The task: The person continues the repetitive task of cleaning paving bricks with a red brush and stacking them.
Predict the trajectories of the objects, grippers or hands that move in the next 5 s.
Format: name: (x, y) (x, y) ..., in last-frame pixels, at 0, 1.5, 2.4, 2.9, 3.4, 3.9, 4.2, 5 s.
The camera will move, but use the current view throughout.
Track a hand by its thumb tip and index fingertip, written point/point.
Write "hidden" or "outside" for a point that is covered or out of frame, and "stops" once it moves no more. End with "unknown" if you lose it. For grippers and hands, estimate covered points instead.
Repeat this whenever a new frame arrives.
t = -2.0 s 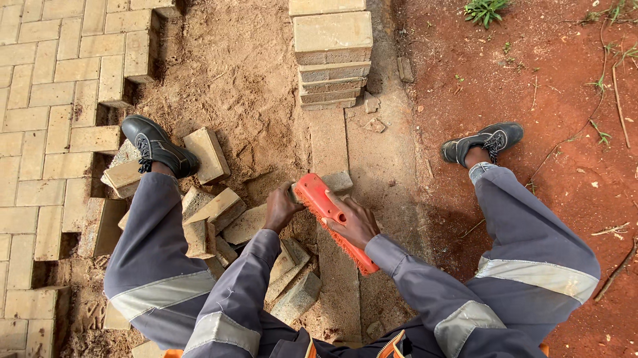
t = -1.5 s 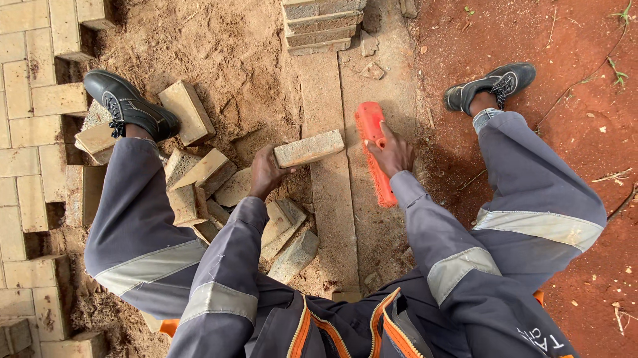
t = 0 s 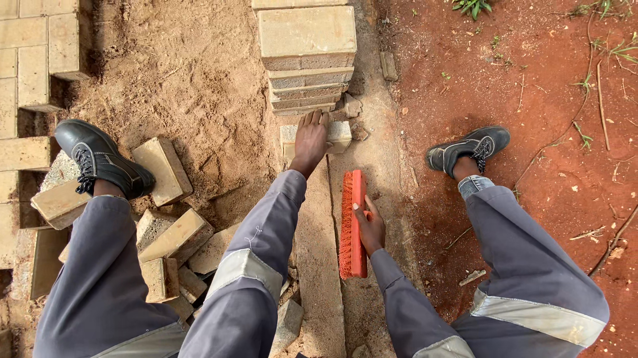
red scrubbing brush: (353, 224) (347, 197) (345, 194) (358, 194) (330, 238) (344, 248) (340, 253) (335, 263)
tan paving brick: (316, 137) (309, 123) stops
tan paving brick: (158, 279) hidden (144, 270) (274, 213) (294, 228) (292, 217) (286, 210) (294, 217)
left hand: (328, 144)/(327, 116) (216, 242)/(198, 209) (184, 261)/(191, 245) (289, 216)/(246, 188) (291, 250)/(290, 210) (277, 235)/(270, 205) (273, 228)/(259, 201) (303, 229)/(289, 202)
right hand: (355, 205)/(366, 197) (348, 177)/(356, 172) (348, 174)/(355, 169) (364, 175)/(370, 171) (329, 224)/(344, 207) (337, 236)/(349, 219) (332, 242)/(345, 223) (325, 258)/(336, 220)

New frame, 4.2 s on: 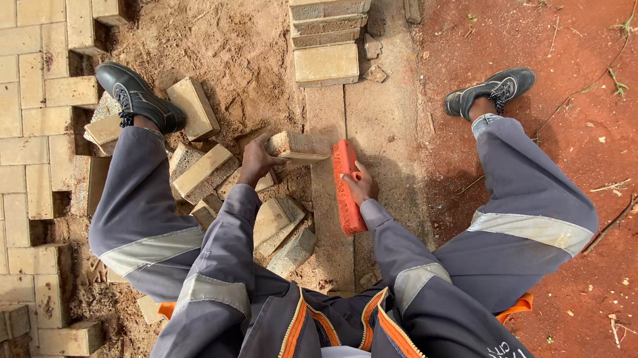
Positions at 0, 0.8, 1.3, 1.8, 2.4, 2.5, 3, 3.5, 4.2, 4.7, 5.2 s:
red scrubbing brush: (348, 187) (339, 181) (361, 163) (365, 162) (357, 167) (358, 164) (364, 160) (372, 165) (368, 176) (385, 166) (380, 167)
tan paving brick: (298, 146) (305, 145) (330, 142) (331, 136) (321, 139) (319, 136) (324, 135) (324, 158) (330, 159) (349, 135) (337, 130)
left hand: (286, 161)/(274, 137) (313, 158)/(300, 132) (329, 158)/(317, 130) (333, 154)/(318, 128) (327, 154)/(311, 126) (325, 153)/(308, 125) (325, 154)/(308, 126) (305, 184)/(311, 133) (326, 190)/(313, 147) (357, 126)/(345, 115) (310, 117)/(314, 112)
right hand: (340, 175)/(354, 161) (329, 175)/(342, 143) (351, 153)/(365, 123) (357, 154)/(371, 124) (346, 159)/(355, 127) (349, 160)/(358, 127) (351, 153)/(363, 124) (362, 152)/(372, 129) (359, 166)/(369, 148) (381, 150)/(396, 144) (374, 151)/(388, 139)

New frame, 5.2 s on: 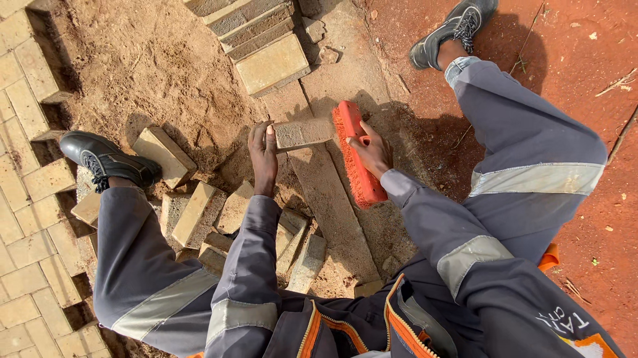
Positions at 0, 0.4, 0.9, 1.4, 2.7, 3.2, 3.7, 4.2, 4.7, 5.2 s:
red scrubbing brush: (359, 154) (358, 157) (328, 159) (351, 142) (351, 168) (351, 167) (346, 155) (334, 91) (335, 101) (339, 136)
tan paving brick: (302, 133) (298, 136) (281, 141) (284, 152) (285, 151) (284, 118) (265, 65) (267, 59) stops
chipped tan paving brick: (235, 209) (235, 209) (235, 209) (235, 209) (235, 209) (235, 209) (235, 209) (235, 209) (235, 209) (243, 198)
left hand: (268, 131)/(272, 122) (264, 138)/(265, 129) (254, 138)/(257, 130) (253, 158)/(248, 151) (257, 153)/(259, 152) (286, 110)/(249, 93) (261, 79)/(216, 65) (254, 90)/(231, 71) (229, 121)/(219, 92) (252, 218)/(237, 177)
right hand: (347, 141)/(358, 122) (349, 142)/(359, 123) (320, 158)/(321, 128) (355, 126)/(361, 112) (338, 157)/(344, 140) (344, 147)/(346, 138) (341, 134)/(345, 127) (327, 66)/(336, 64) (331, 80)/(336, 78) (334, 115)/(338, 117)

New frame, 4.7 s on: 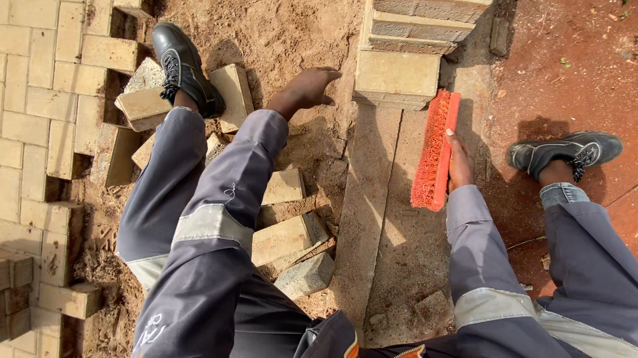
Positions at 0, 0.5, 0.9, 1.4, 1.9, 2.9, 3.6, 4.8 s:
red scrubbing brush: (436, 150) (411, 179) (410, 193) (415, 189) (416, 192) (417, 221) (405, 219) (387, 222)
chipped tan paving brick: (283, 186) (289, 180) (282, 176) (348, 148) (358, 173) (368, 170) (360, 173) (354, 178)
left hand: (332, 106)/(341, 75) (290, 203)/(301, 158) (297, 184)/(310, 158) (339, 153)/(304, 122) (343, 181)/(321, 151) (355, 186)/(341, 152) (347, 187)/(332, 154) (366, 203)/(345, 151)
right hand: (448, 131)/(451, 130) (422, 160)/(421, 162) (421, 176)/(423, 174) (433, 175)/(433, 170) (434, 177)/(435, 173) (415, 206)/(434, 189) (403, 206)/(424, 189) (383, 210)/(396, 183)

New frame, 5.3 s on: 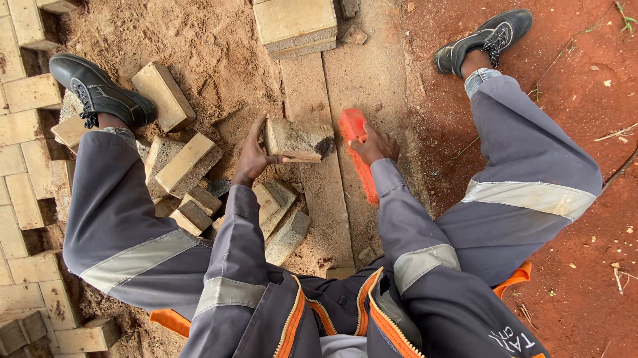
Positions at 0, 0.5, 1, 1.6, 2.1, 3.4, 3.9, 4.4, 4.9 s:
red scrubbing brush: (360, 155) (363, 143) (346, 142) (348, 149) (346, 143) (345, 125) (355, 129) (339, 99) (347, 137)
chipped tan paving brick: (298, 139) (296, 126) (288, 107) (269, 99) (268, 103) (289, 102) (278, 91) (267, 101) (273, 95)
left hand: (289, 160)/(263, 113) (280, 118)/(261, 117) (263, 118)/(268, 132) (263, 120)/(236, 95) (251, 130)/(238, 105) (287, 122)/(264, 88) (272, 101)/(242, 73) (238, 108)/(231, 102) (252, 104)/(238, 101)
right hand: (348, 144)/(361, 126) (357, 131)/(374, 111) (339, 129)/(356, 110) (339, 136)/(354, 122) (340, 127)/(355, 114) (339, 115)/(356, 92) (348, 110)/(363, 99) (342, 74)/(345, 72) (342, 118)/(349, 114)

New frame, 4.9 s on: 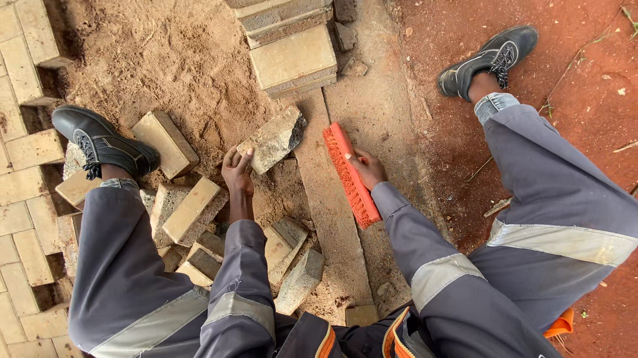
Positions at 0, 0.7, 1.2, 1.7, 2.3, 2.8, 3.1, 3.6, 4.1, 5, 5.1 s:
red scrubbing brush: (352, 174) (351, 181) (350, 182) (342, 168) (308, 158) (314, 142) (349, 140) (362, 140) (327, 161) (368, 164) (371, 163)
chipped tan paving brick: (272, 138) (284, 130) (302, 49) (283, 68) (278, 69) (285, 57) (285, 54) (284, 60) stops
tan paving brick: (276, 248) (276, 248) (276, 248) (276, 248) (276, 248) (276, 248) (276, 248) (276, 248) (267, 258) (266, 195) (279, 173)
left hand: (251, 150)/(237, 146) (276, 140)/(259, 115) (297, 71)/(275, 28) (246, 90)/(260, 65) (271, 117)/(232, 69) (266, 91)/(240, 60) (263, 90)/(240, 58) (202, 123)/(192, 94) (295, 255)/(276, 229) (272, 190)/(229, 167) (283, 169)/(238, 148)
right hand: (345, 156)/(352, 148) (347, 159)/(350, 156) (348, 162)/(348, 158) (342, 144)/(341, 146) (303, 127)/(308, 145) (297, 107)/(305, 133) (352, 116)/(356, 133) (368, 118)/(366, 117) (314, 136)/(325, 143) (379, 141)/(376, 149) (381, 140)/(378, 143)

